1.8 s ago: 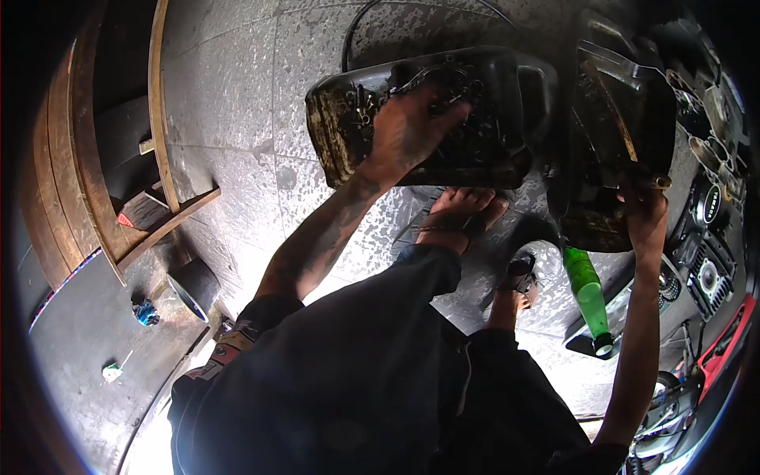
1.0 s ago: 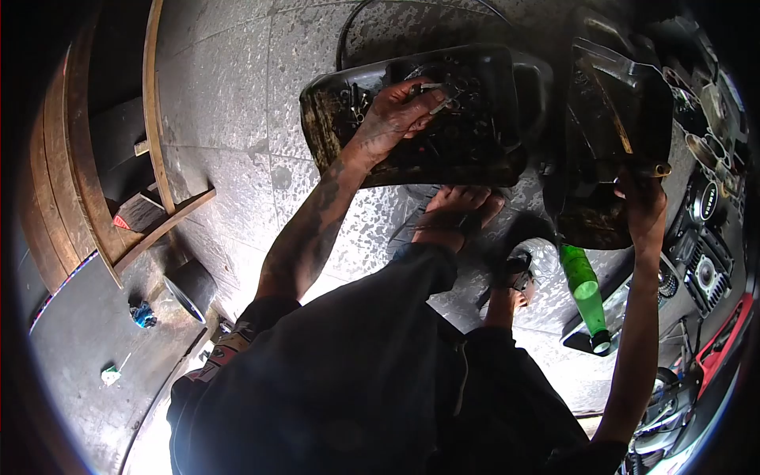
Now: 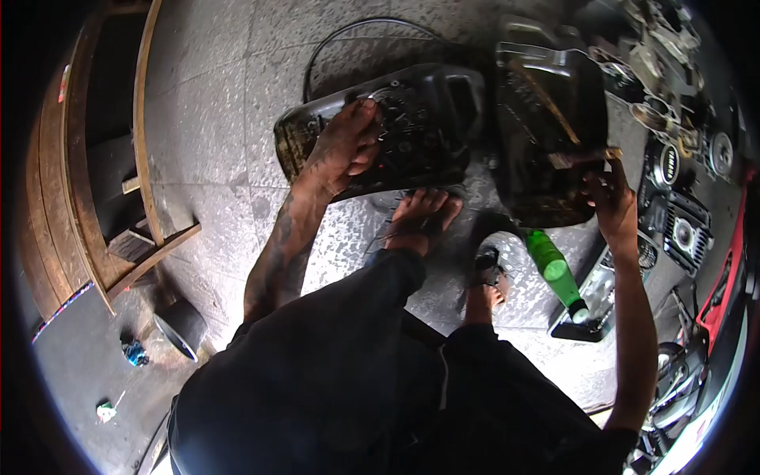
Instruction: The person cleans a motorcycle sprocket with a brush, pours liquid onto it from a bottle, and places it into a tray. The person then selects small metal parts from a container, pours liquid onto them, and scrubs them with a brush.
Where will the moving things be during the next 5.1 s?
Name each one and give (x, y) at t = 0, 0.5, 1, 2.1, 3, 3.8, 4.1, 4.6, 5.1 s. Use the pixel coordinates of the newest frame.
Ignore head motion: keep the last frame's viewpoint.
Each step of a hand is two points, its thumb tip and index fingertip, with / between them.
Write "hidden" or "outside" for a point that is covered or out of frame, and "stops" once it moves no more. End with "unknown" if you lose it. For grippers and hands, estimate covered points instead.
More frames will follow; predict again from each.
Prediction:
wooden-handled paintbrush: (582, 157) (561, 119) stops
green plastic bottle: (553, 271) (553, 271) (568, 263) (621, 283) (632, 270) (619, 278) (638, 268) (645, 270) (642, 277)
short steel rods: (373, 109) (507, 134) (544, 155) (566, 164) (563, 163) (549, 163) (554, 169) (556, 181) (559, 179)
left hand: (366, 100)/(384, 108) (521, 134)/(529, 138) (547, 118)/(573, 145) (590, 140)/(585, 154) (575, 139)/(591, 152) (561, 121)/(581, 133) (569, 135)/(586, 148) (585, 159)/(592, 155) (581, 151)/(590, 151)
right hand: (595, 175)/(602, 153) (602, 323)/(613, 300) (543, 272)/(578, 250) (618, 320)/(643, 288) (628, 309)/(651, 277) (615, 317)/(641, 283) (634, 308)/(660, 278) (640, 313)/(665, 283) (636, 321)/(662, 286)

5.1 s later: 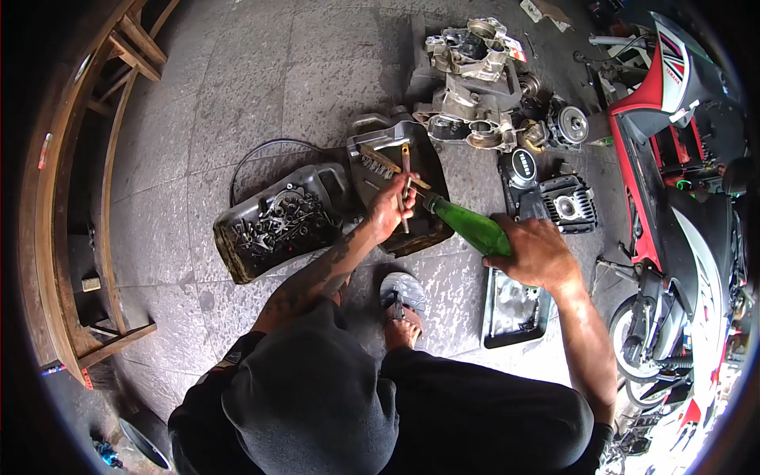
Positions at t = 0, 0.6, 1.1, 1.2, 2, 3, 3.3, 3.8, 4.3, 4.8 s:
green plastic bottle: (473, 228) (464, 239) (465, 246) (462, 248) (461, 261) (462, 264) (457, 260) (449, 252) (461, 255) (459, 251)
left hand: (409, 184)/(418, 182) (391, 177)/(403, 184) (395, 177)/(402, 184) (394, 172)/(406, 184) (381, 165)/(389, 189) (374, 142)/(390, 170) (393, 168)/(396, 173) (407, 178)/(413, 184) (405, 185)/(407, 180) (412, 193)/(422, 185)
right hand: (492, 259)/(500, 227) (480, 266)/(488, 235) (480, 274)/(489, 242) (476, 276)/(485, 244) (469, 290)/(477, 256) (447, 290)/(475, 267) (443, 289)/(465, 259) (435, 283)/(459, 251) (470, 281)/(481, 248) (475, 273)/(479, 275)

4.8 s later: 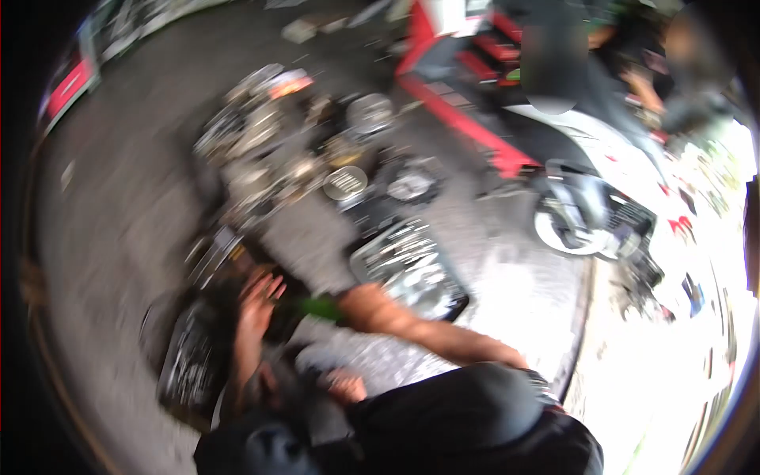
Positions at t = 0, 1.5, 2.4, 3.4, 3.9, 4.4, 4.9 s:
green plastic bottle: (321, 309) (323, 300) (326, 305) (355, 325) (362, 332) stops
short steel rods: hidden (267, 285) (269, 289) (253, 280) (247, 278) (341, 280) (419, 278)
left hand: (259, 286)/(264, 273) (266, 284)/(266, 276) (270, 290)/(271, 281) (256, 281)/(258, 278) (252, 283)/(247, 277) (256, 265)/(260, 246) (428, 287)/(420, 282)
right hand: (346, 316)/(353, 314) (347, 321)/(339, 286) (352, 323)/(342, 290) (354, 339)/(366, 313) (359, 351)/(375, 318) (481, 356)/(497, 357) (480, 355)/(496, 354)

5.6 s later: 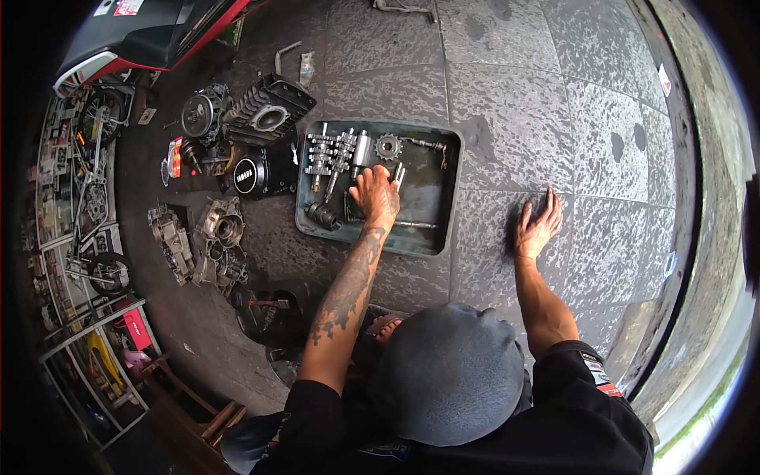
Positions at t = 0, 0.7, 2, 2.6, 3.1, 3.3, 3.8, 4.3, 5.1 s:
wooden-handled paintbrush: (271, 304) (271, 304) (271, 304) (275, 305) (286, 296) (264, 316) (267, 319) (259, 325) (264, 316)
small metal shift fork: hidden hidden hidden (292, 368) (255, 358) (255, 336) (261, 325) (259, 323) (269, 319)
left hand: (396, 186)/(387, 175) (213, 338)/(213, 340) (318, 360)/(310, 358) (293, 369)/(299, 371) (254, 364)/(254, 353) (251, 340)/(252, 332) (259, 327)/(259, 321) (257, 326)/(257, 319) (264, 321)/(263, 315)
right hand: (530, 203)/(552, 190) (398, 330)/(399, 321) (250, 369)/(249, 368) (261, 318)/(255, 304) (283, 316)/(279, 301) (253, 335)/(255, 325) (258, 336)/(259, 331) (249, 344)/(249, 337) (252, 337)/(255, 330)

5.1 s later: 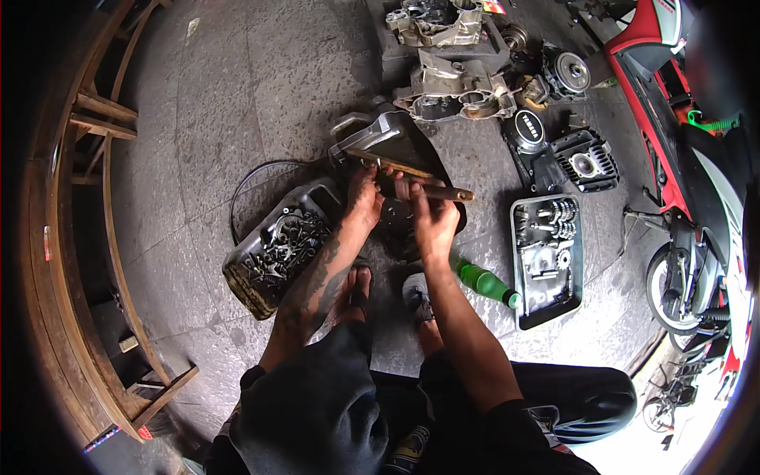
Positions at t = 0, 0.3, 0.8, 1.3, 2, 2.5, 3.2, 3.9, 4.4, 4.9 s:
wooden-handled paintbrush: (432, 191) (431, 190) (431, 197) (427, 183) (425, 189) (423, 183) (424, 182) (435, 194) (437, 200) (415, 207)
small metal shift fork: (378, 172) (380, 180) (378, 180) (380, 176) (382, 173) (381, 179) (382, 182) (389, 194) (394, 203) (394, 203)
left hand: (370, 164)/(378, 161) (368, 174)/(381, 168) (369, 166)/(379, 168) (377, 171)/(386, 170) (381, 163)/(385, 163) (372, 173)/(393, 180) (379, 166)/(392, 166) (406, 198)/(404, 200) (312, 218)/(313, 205) (294, 254)/(284, 239)
right hand: (412, 185)/(415, 183) (422, 182)/(426, 183) (421, 198)/(426, 198) (416, 179)/(421, 179) (412, 191)/(418, 191) (407, 183)/(412, 185) (412, 177)/(416, 176) (430, 189)/(434, 186) (418, 211)/(425, 205) (406, 212)/(413, 208)

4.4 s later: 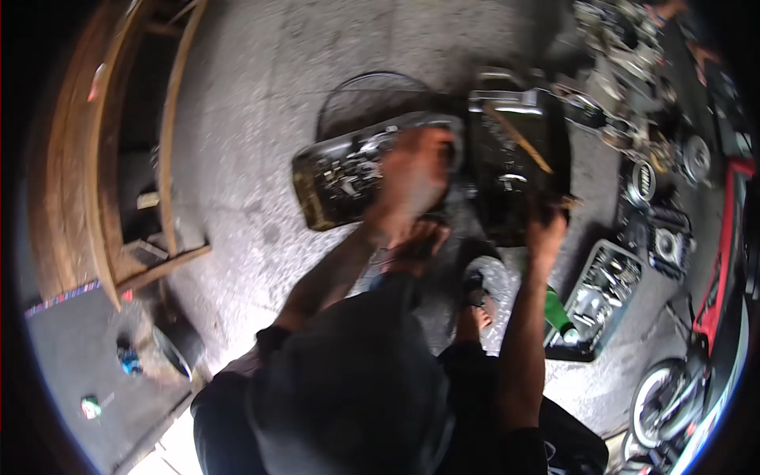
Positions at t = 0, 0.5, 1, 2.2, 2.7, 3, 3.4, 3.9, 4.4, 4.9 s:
wooden-handled paintbrush: (558, 203) (530, 196) (563, 201) (573, 182) (551, 182) (559, 179) (561, 182) (568, 194) (569, 193) (573, 188)
small metal shift fork: hidden hidden (414, 149) (514, 148) (514, 148) (516, 144) (515, 146) (519, 149) (510, 149) (512, 148)
left hand: (434, 153)/(443, 141) (379, 177)/(377, 157) (406, 137)/(423, 133) (515, 160)/(526, 148) (518, 125)/(526, 143) (518, 120)/(522, 143) (515, 120)/(517, 141) (526, 130)/(517, 152) (514, 123)/(519, 142) (520, 132)/(527, 142)
right hand: (529, 200)/(536, 198) (518, 195)/(523, 194) (558, 192)/(558, 187) (564, 174)/(564, 171) (546, 176)/(546, 178) (555, 171)/(555, 172) (557, 173)/(555, 173) (563, 187)/(563, 186) (564, 185)/(564, 181) (563, 176)/(562, 175)

